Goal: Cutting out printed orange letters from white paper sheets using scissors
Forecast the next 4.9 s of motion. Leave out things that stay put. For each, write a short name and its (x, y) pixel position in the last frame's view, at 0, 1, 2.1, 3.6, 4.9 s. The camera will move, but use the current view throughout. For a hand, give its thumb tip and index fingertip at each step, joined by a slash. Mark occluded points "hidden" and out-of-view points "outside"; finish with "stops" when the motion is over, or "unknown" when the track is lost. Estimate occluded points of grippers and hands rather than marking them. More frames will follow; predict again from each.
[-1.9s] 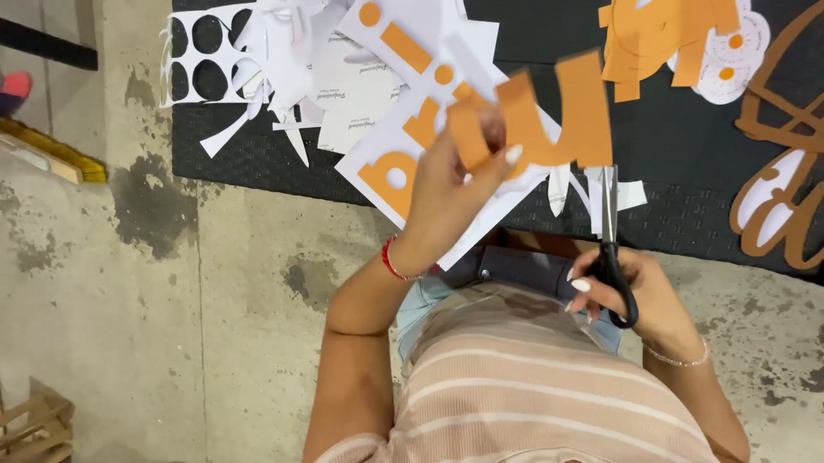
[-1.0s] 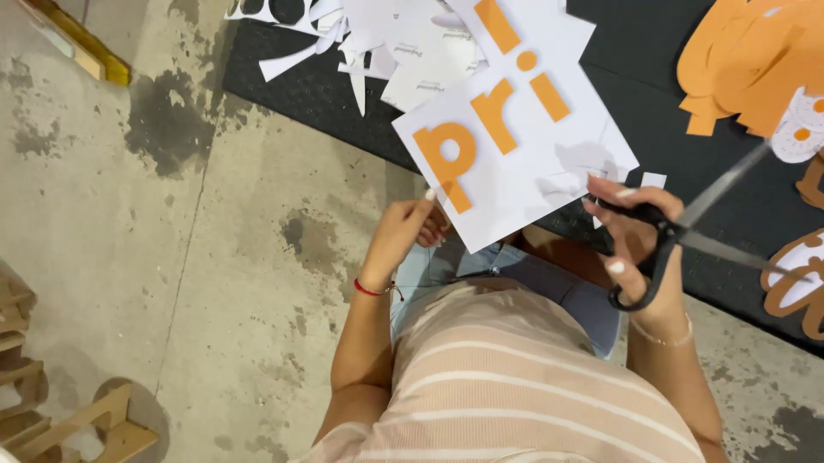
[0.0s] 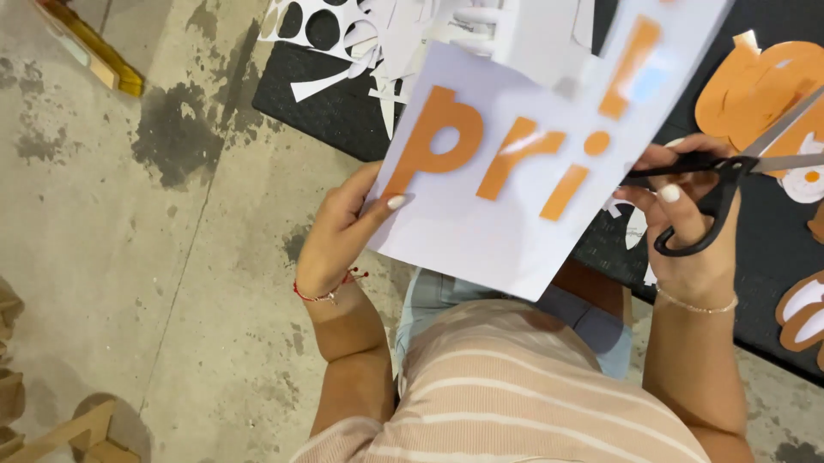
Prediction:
black-handled scissors: (736, 167) (622, 259) (600, 239) (651, 281) (607, 260)
white sheet printed with orange "pri": (496, 167) (497, 78) (490, 133) (494, 82) (494, 82)
paper piece with orange bar (stem of the i): (630, 67) (690, 115) (638, 167) (586, 146) (606, 197)
paper piece with orange dot: hidden (799, 88) (708, 143) (621, 127) (621, 142)
left hand: (401, 195)/(409, 164) (468, 200)/(461, 172) (465, 244)/(472, 220) (579, 178)/(589, 108) (594, 211)/(586, 190)
right hand: (663, 186)/(680, 150) (586, 289)/(587, 265) (562, 257)/(572, 268) (613, 300)/(608, 297) (562, 274)/(574, 274)

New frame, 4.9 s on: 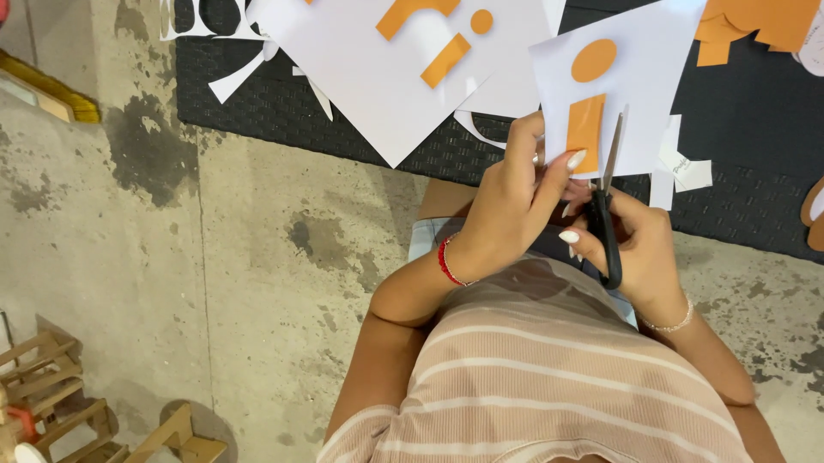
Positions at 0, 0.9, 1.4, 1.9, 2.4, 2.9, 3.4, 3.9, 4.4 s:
black-handled scissors: (603, 199) (599, 196) (598, 196) (600, 203) (597, 202) (627, 217) (635, 204) stops
paper piece with orange bar (stem of the i): (586, 132) (583, 133) (584, 133) (584, 154) (584, 156) (574, 131) (574, 154) (576, 165) (578, 170)
paper piece with orange dot: (594, 60) (589, 61) (590, 61) (586, 80) (589, 88) (637, 86) (642, 119) (644, 137) (648, 146)
left hand: (572, 157)/(560, 132) (576, 159)/(559, 133) (573, 160)/(561, 136) (572, 134)/(521, 168) (574, 139)/(526, 174) (559, 136)/(560, 112) (550, 153)/(569, 117) (551, 160)/(571, 127) (560, 169)/(577, 135)
right hand: (556, 225)/(569, 221) (554, 223)/(567, 216) (560, 225)/(572, 219) (558, 236)/(574, 237) (553, 230)/(570, 235) (616, 257)/(586, 251) (606, 252)/(609, 243) (602, 250)/(612, 243) (598, 247)/(609, 243)

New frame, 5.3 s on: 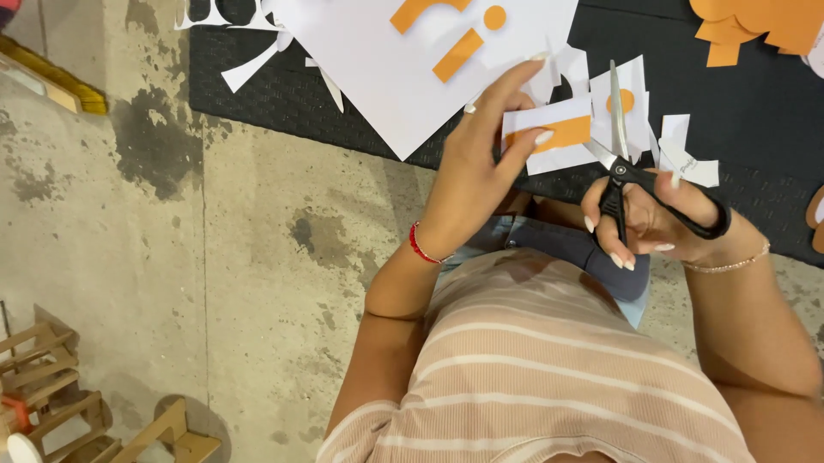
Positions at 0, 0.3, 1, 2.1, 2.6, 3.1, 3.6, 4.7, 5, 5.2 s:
black-handled scissors: (622, 170) (638, 138) (599, 208) (598, 198) (593, 203) (593, 199) (611, 192) (608, 194) (603, 185) (625, 184)
paper piece with orange bar (stem of the i): (551, 134) (547, 193) (579, 130) (584, 141) (578, 149) (578, 154) (549, 119) (559, 173) (558, 165) (550, 139)
left hand: (539, 131)/(534, 69) (543, 165)/(560, 161) (570, 165)/(582, 171) (575, 176)/(580, 186) (574, 141)/(555, 165) (572, 143)/(561, 175) (551, 126)/(561, 107) (584, 174)/(576, 189) (577, 166)/(576, 180) (544, 141)/(551, 153)
right hand: (665, 175)/(592, 231) (588, 186)/(587, 176) (561, 243)/(566, 226) (560, 229)/(571, 220) (553, 236)/(567, 232) (554, 229)/(568, 225) (588, 231)/(574, 218) (574, 235)/(589, 224) (571, 224)/(591, 227) (595, 225)/(596, 224)

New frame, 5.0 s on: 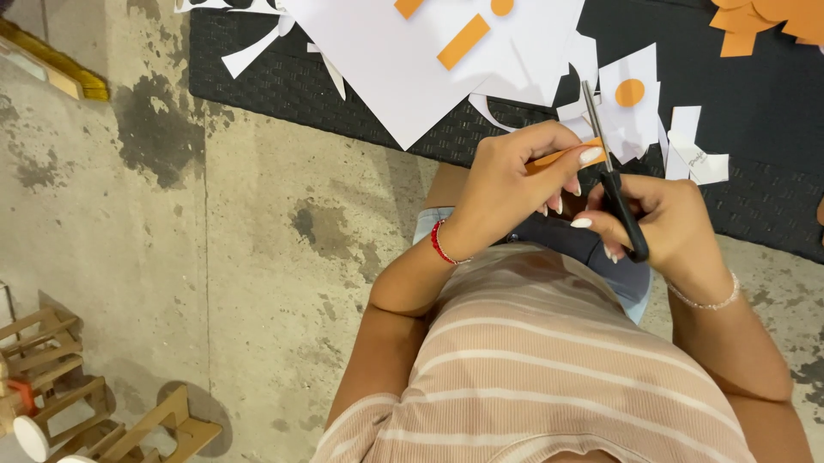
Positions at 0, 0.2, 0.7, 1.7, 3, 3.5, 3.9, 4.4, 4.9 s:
black-handled scissors: (610, 177) (632, 177) (685, 202) (597, 183) (602, 165) (614, 159) (619, 156) (620, 154) (624, 162)
paper piece with orange bar (stem of the i): (565, 156) (558, 129) outside hidden hidden hidden hidden hidden hidden
paper piece with orange dot: (630, 93) (630, 93) (630, 93) (572, 82) (579, 65) (610, 112) (608, 118) stops
left hand: (584, 157)/(582, 172) (551, 130)/(558, 144) outside (545, 98)/(526, 110) (564, 93)/(558, 87) (585, 126)/(566, 128) (585, 137)/(568, 138) stops
right hand: (576, 217)/(597, 221) (600, 218)/(601, 218) (672, 242)/(638, 254) (556, 227)/(554, 190) (582, 189)/(559, 187) (575, 194)/(583, 175) (576, 191)/(585, 176) (575, 190)/(587, 174) (577, 199)/(591, 196)

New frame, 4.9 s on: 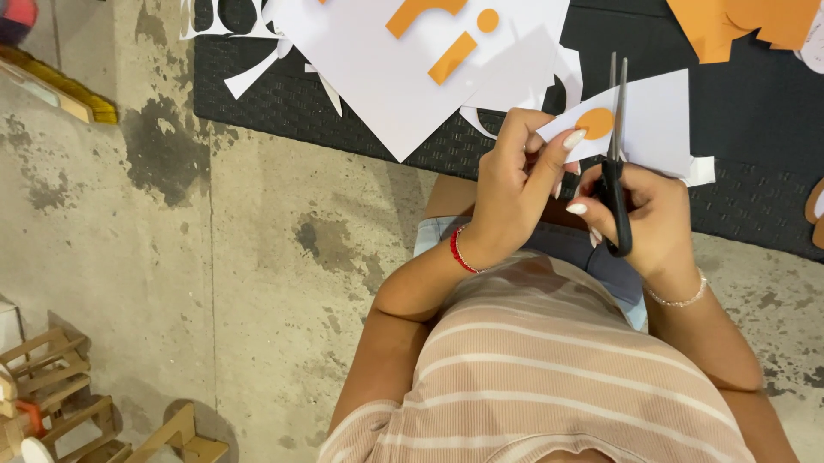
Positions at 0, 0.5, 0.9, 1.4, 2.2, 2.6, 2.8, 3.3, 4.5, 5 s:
black-handled scissors: (613, 163) (628, 173) (625, 172) (625, 172) (632, 182) (637, 177) (637, 176) (636, 179) (629, 190) (627, 184)
paper piece with orange dot: (595, 123) (606, 151) (602, 153) (601, 151) (609, 154) (615, 152) (615, 156) (611, 157) (603, 159) (605, 150)
left hand: (572, 141)/(556, 142) (579, 166)/(570, 162) (574, 165)/(567, 161) (577, 162)/(569, 153) (571, 146)/(565, 120) (603, 168)/(590, 196) (602, 170)/(591, 194) (595, 172)/(556, 191) (597, 160)/(518, 158) (593, 165)/(591, 192)
right hand: (569, 201)/(583, 198) (590, 220)/(596, 203) (584, 218)/(598, 203) (583, 213)/(603, 207) (586, 221)/(601, 214) (592, 232)/(602, 201) (591, 230)/(605, 198) (591, 221)/(603, 207) (586, 234)/(602, 223) (583, 235)/(594, 213)

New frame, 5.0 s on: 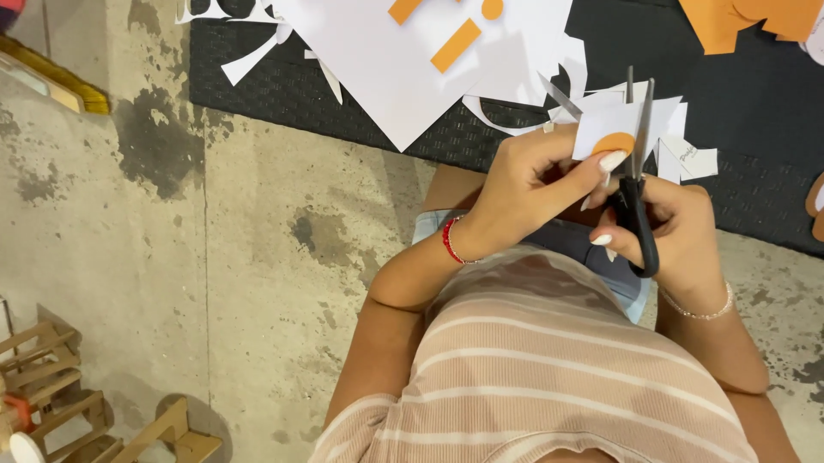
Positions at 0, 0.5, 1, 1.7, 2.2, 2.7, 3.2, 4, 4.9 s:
paper piece with orange dot: (614, 147) (617, 156) (612, 157) (608, 161) (617, 156) (616, 166) (611, 167) (619, 168) (618, 168)
left hand: (601, 162)/(599, 189) (618, 170)/(585, 204) (607, 169)/(606, 201) (603, 169)/(545, 185) (617, 164)/(578, 205) (616, 172)/(569, 203) (607, 171)/(544, 178) (627, 174)/(593, 212) (612, 176)/(591, 212)
right hand: (588, 232)/(598, 210) (590, 232)/(603, 206) (591, 226)/(609, 214) (591, 235)/(613, 227) (593, 241)/(606, 222) (594, 239)/(611, 217) (594, 239)/(608, 224) (600, 251)/(612, 222) (600, 241)/(613, 221)

